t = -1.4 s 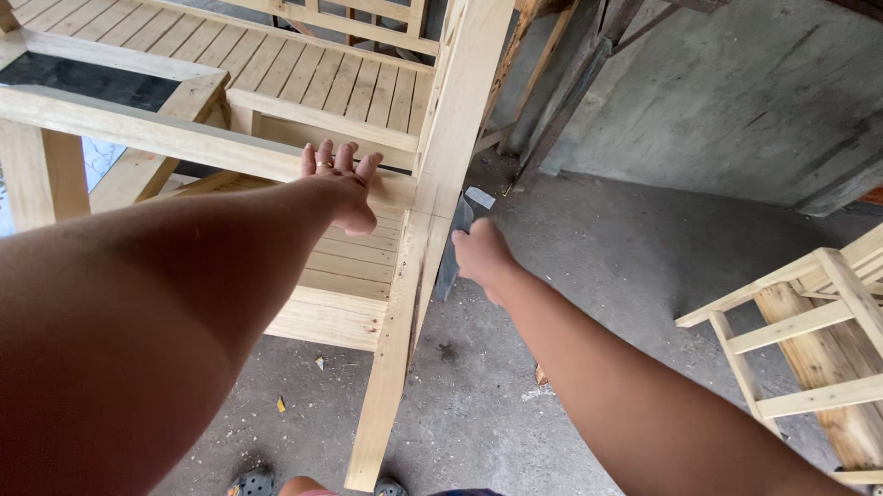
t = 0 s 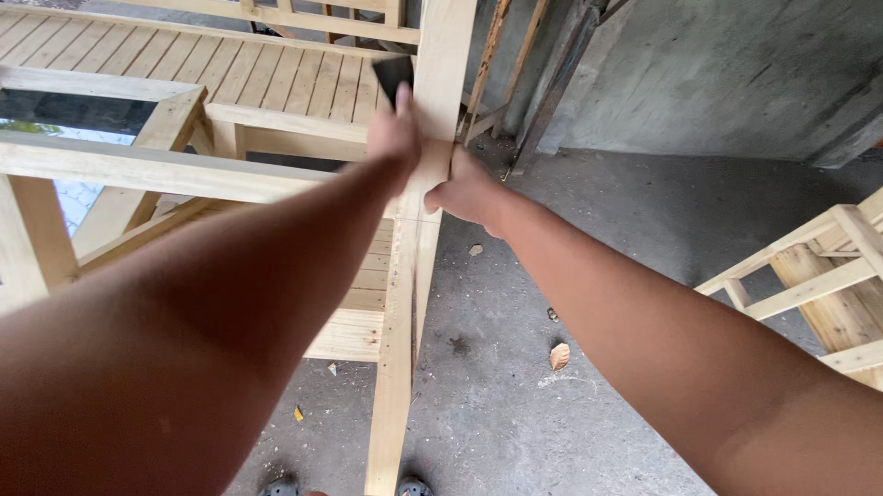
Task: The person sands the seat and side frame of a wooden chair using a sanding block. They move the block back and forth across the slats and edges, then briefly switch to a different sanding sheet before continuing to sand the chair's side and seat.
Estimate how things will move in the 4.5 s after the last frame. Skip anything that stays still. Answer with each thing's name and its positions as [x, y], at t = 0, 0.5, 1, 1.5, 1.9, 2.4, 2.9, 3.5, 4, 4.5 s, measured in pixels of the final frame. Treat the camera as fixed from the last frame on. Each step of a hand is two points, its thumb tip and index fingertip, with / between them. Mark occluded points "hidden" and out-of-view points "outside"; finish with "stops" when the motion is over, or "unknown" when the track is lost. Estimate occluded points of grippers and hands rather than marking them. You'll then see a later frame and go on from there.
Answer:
black and tan sandpaper sheet: [395, 80] [394, 55] [417, 49] [417, 87] [409, 44] [403, 57] [402, 66] [402, 97] [389, 91] [397, 87]
left hand: [406, 83]/[407, 116] [410, 61]/[406, 86] [440, 56]/[433, 97] [436, 100]/[428, 125] [425, 71]/[420, 102] [425, 89]/[417, 120] [424, 94]/[418, 126] [423, 120]/[415, 151] [415, 115]/[408, 144] [419, 116]/[409, 145]
right hand: [430, 208]/[434, 160] [428, 209]/[427, 162] [423, 196]/[476, 164] [417, 194]/[459, 160] [409, 186]/[459, 155] [436, 126]/[453, 122] [441, 125]/[462, 117] [441, 121]/[462, 124] stops

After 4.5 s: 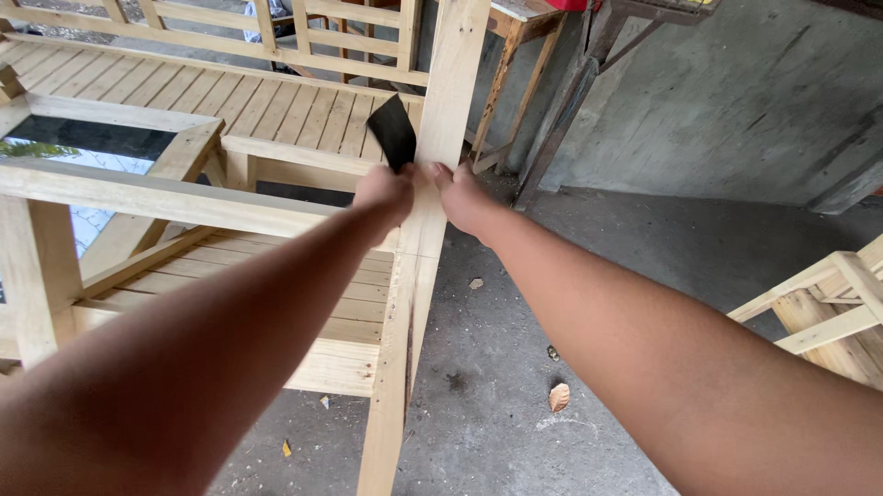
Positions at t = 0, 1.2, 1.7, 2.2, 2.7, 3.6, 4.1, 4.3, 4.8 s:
black and tan sandpaper sheet: [393, 134] [404, 57] [399, 73] [400, 66] [407, 75] [423, 47] [405, 51] [398, 133] [399, 133]
left hand: [414, 160]/[405, 186] [419, 93]/[412, 119] [409, 118]/[409, 139] [411, 119]/[404, 141] [414, 116]/[403, 144] [431, 83]/[416, 115] [420, 81]/[410, 107] [418, 149]/[403, 182] [420, 160]/[405, 183]
right hand: [433, 162]/[452, 160] [428, 158]/[442, 159] [430, 160]/[445, 163] [427, 157]/[448, 155] [426, 154]/[446, 152] [430, 152]/[430, 159] [429, 154]/[431, 161] [429, 150]/[451, 168] [431, 150]/[451, 158]

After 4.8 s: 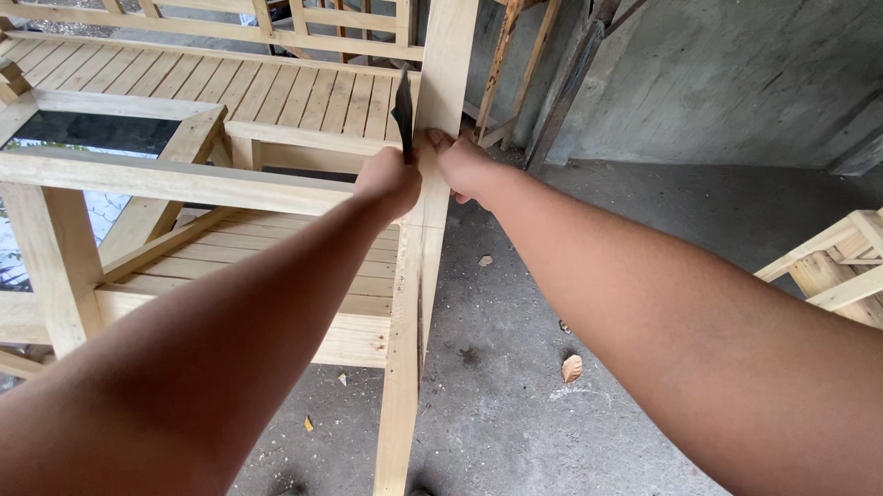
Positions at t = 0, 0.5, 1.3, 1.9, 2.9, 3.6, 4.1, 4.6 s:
black and tan sandpaper sheet: [403, 113] [404, 97] [406, 37] [394, 61] [398, 75] [382, 68] [382, 94] [384, 87]
left hand: [425, 140]/[410, 164] [424, 129]/[411, 160] [421, 81]/[412, 101] [416, 102]/[418, 126] [419, 123]/[410, 140] [404, 96]/[405, 134] [402, 113]/[402, 145] [405, 110]/[407, 148]

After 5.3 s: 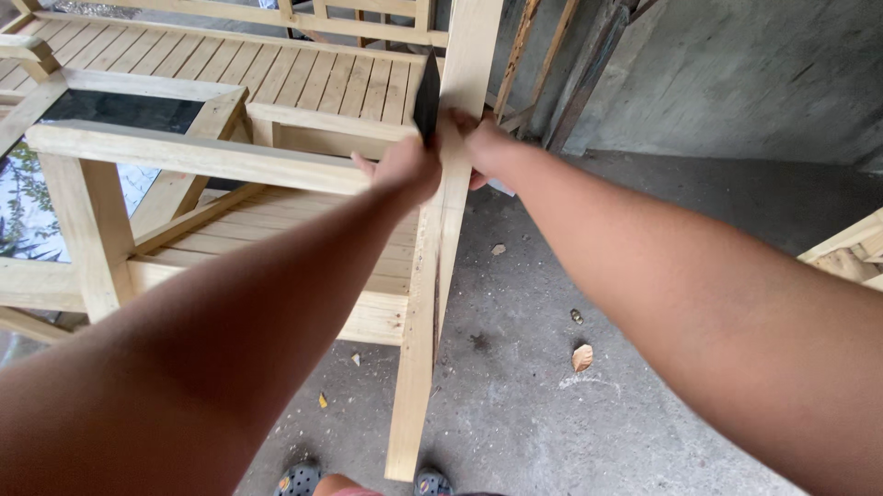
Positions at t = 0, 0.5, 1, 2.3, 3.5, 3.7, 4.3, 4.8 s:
black and tan sandpaper sheet: [428, 99] [404, 161] [395, 153] [410, 216] [422, 172] [423, 165] [415, 163] [413, 159]
left hand: [439, 125]/[430, 136] [414, 188]/[400, 182] [313, 231]/[317, 210] [350, 182]/[347, 199] [245, 154]/[285, 182] [255, 149]/[290, 165] [247, 155]/[287, 171] [241, 150]/[282, 183]
right hand: [458, 104]/[461, 121] [421, 166]/[430, 133] [378, 155]/[399, 172] [402, 233]/[393, 195] [410, 181]/[434, 197] [406, 178]/[430, 198] [404, 176]/[427, 195] [401, 167]/[426, 176]

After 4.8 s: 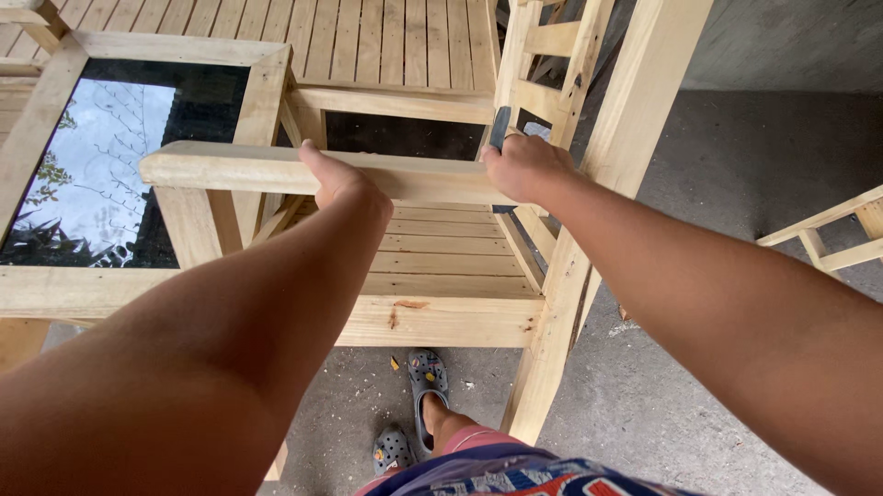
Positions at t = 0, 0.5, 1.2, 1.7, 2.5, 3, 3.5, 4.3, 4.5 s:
black and tan sandpaper sheet: [499, 135] [455, 143] [447, 151] [449, 149] [431, 225] [388, 227] [391, 234] [428, 242] [496, 250]
left hand: [303, 140]/[342, 172] [374, 141]/[357, 169] [404, 243]/[375, 168] [377, 260]/[351, 184] [384, 281]/[321, 238] [389, 291]/[347, 234] [374, 300]/[337, 230] [413, 281]/[394, 223] [412, 277]/[393, 232]
right hand: [490, 146]/[512, 153] [457, 155]/[459, 144] [481, 189]/[439, 150] [474, 179]/[433, 149] [452, 238]/[441, 207] [397, 239]/[390, 219] [393, 247]/[387, 227] [433, 257]/[449, 259] [487, 263]/[503, 270]

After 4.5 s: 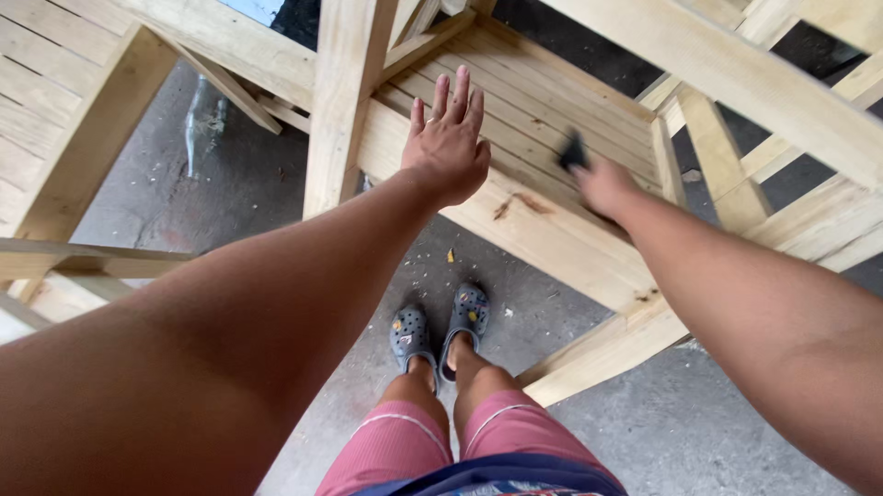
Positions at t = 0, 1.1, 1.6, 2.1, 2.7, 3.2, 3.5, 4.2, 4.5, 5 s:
black and tan sandpaper sheet: [574, 154] [606, 161] [580, 181] [577, 199] [500, 145] [486, 118] [534, 153] [470, 106] [517, 143] [535, 135]
left hand: [482, 147]/[477, 89] [532, 200]/[512, 130] [519, 203]/[502, 140] [504, 173]/[492, 118] [477, 179]/[443, 128] [455, 166]/[417, 118] [455, 161]/[418, 114] [450, 157]/[423, 105] [450, 159]/[426, 105] [453, 163]/[430, 117]
right hand: [559, 166]/[573, 180] [587, 190]/[602, 202] [601, 209]/[609, 209] [587, 233]/[597, 238] [494, 175]/[499, 189] [480, 149]/[494, 169] [519, 169]/[514, 181] [459, 123]/[469, 132] [504, 154]/[523, 161] [529, 153]/[541, 161]

